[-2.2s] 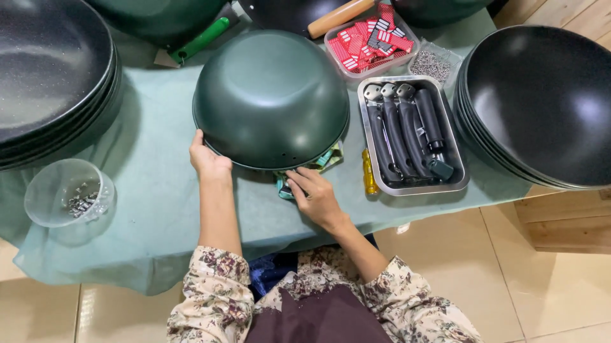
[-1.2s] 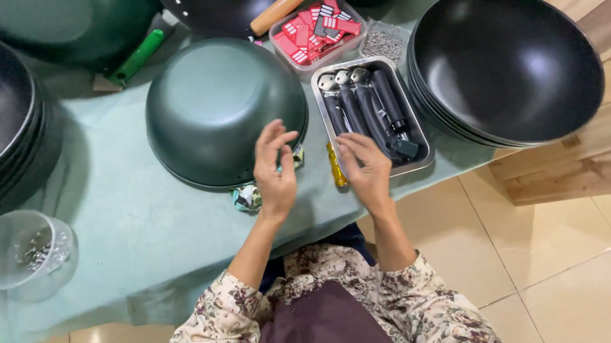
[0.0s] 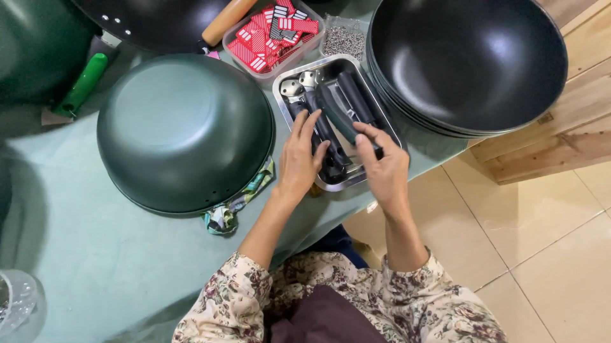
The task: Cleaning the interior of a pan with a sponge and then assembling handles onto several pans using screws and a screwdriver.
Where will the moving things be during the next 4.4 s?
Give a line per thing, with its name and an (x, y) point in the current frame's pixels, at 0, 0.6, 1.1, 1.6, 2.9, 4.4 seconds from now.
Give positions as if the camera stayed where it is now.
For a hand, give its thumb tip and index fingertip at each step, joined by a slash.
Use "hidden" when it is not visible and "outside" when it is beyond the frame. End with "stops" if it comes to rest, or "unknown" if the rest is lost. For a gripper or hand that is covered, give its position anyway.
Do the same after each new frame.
black pan handle with metal bracket: (342, 119) (177, 153) (107, 141) (113, 137) (84, 153) (77, 169)
round clear plastic tub of screws and nuts: (13, 303) (13, 303) (13, 303) (13, 303) (13, 303) (259, 220)
left hand: (324, 142)/(318, 110) (196, 143)/(177, 136) (107, 131)/(103, 132) (114, 127)/(103, 132) (110, 202)/(74, 195) (247, 256)/(187, 238)
right hand: (361, 138)/(356, 123) (215, 181)/(209, 150) (180, 131)/(171, 121) (179, 126)/(167, 111) (152, 141)/(133, 122) (255, 210)/(248, 199)

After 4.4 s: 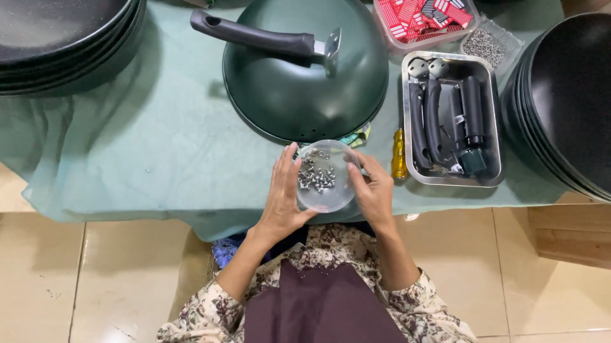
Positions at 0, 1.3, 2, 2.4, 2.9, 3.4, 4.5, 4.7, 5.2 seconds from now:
right hand: (351, 162)/(349, 150) (304, 184)/(303, 165) (302, 183)/(306, 175) (303, 182)/(305, 177) (299, 181)/(302, 175) (302, 179)/(300, 175) (307, 186)/(305, 181) (306, 187)/(308, 180) (302, 184)/(313, 180)

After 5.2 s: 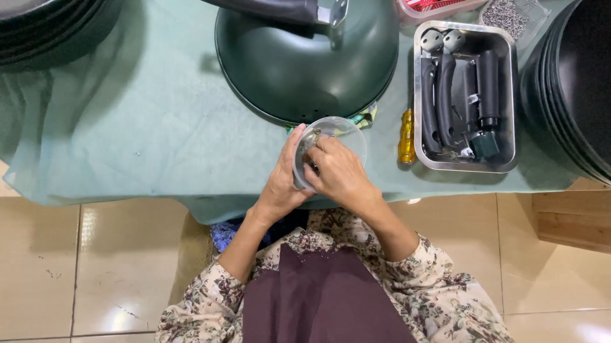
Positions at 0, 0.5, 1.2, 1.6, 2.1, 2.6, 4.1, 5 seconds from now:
right hand: (303, 167)/(314, 164) (307, 157)/(312, 153) (352, 133)/(336, 126) (369, 116)/(326, 123) (338, 147)/(337, 143) (338, 156)/(341, 161) (322, 150)/(319, 144) (331, 158)/(341, 159)

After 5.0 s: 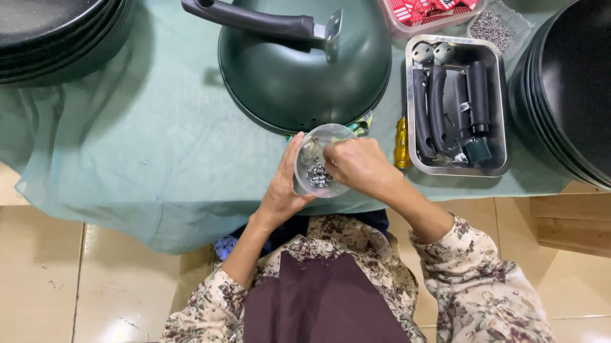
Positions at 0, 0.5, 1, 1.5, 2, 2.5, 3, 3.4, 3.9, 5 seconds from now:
round clear plastic tub of screws and nuts: (327, 160) (328, 161) (328, 161) (328, 161) (327, 162) (327, 161) (271, 151) (122, 127) (77, 129) (77, 129)
left hand: (330, 192)/(300, 139) (330, 193)/(301, 140) (331, 192)/(301, 141) (330, 191)/(302, 139) (330, 192)/(302, 140) (329, 193)/(301, 141) (287, 186)/(233, 139) (160, 149)/(66, 137) (110, 175)/(12, 189) (359, 163)/(368, 137)
right hand: (329, 163)/(338, 165) (329, 150)/(325, 149) (323, 164)/(328, 163) (325, 159)/(323, 151) (342, 168)/(342, 173) (335, 170)/(340, 171) (265, 154)/(274, 146) (164, 127)/(165, 126) (265, 135)/(267, 139) (386, 165)/(380, 146)

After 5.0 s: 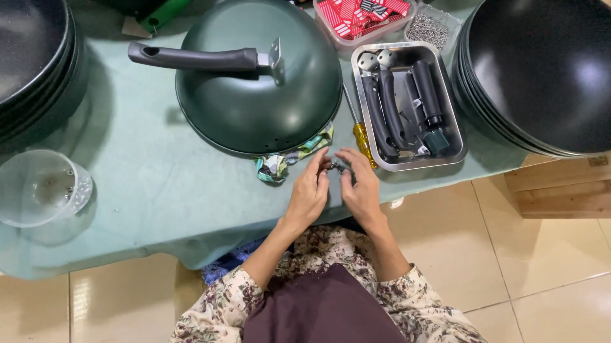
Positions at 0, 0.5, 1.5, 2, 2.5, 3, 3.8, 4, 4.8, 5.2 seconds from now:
dark green wok with drilled holes: (259, 76) (259, 76) (259, 76) (248, 63) (251, 52) (252, 55) (250, 60) stops
black pan handle with metal bracket: (204, 60) (204, 60) (200, 60) (206, 18) (369, 21) (314, 171) (272, 190) stops
left hand: (322, 172)/(326, 146) (316, 172)/(325, 151) (239, 163)/(228, 152) (246, 150)/(211, 137) (247, 108)/(257, 116) (254, 117)/(268, 119) (261, 122)/(263, 114) (264, 119)/(263, 110) (263, 119)/(257, 110) (263, 119)/(254, 111)
right hand: (348, 169)/(337, 153) (369, 162)/(361, 151) (243, 71)/(224, 43) (253, 54)/(242, 20) (326, 80)/(331, 55) (274, 145)/(275, 130) (264, 150)/(246, 156) (265, 148)/(249, 155) (265, 145)/(246, 150) (308, 142)/(293, 134)

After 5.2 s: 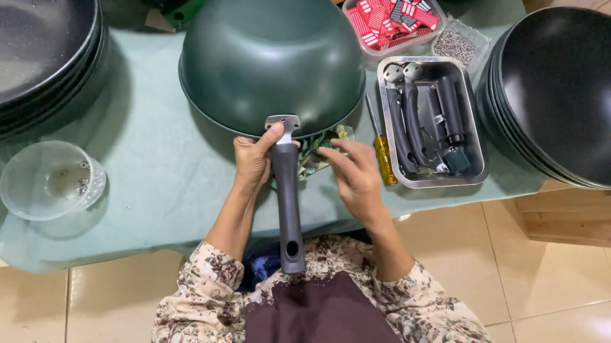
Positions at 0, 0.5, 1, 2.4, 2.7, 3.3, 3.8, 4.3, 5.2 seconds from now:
right hand: (335, 156)/(321, 147) (354, 177)/(356, 173) (323, 151)/(323, 141) (291, 100)/(283, 95) (294, 97)/(284, 96) (327, 138)/(308, 133) (361, 185)/(353, 180) (357, 183)/(355, 179) (270, 119)/(268, 114)

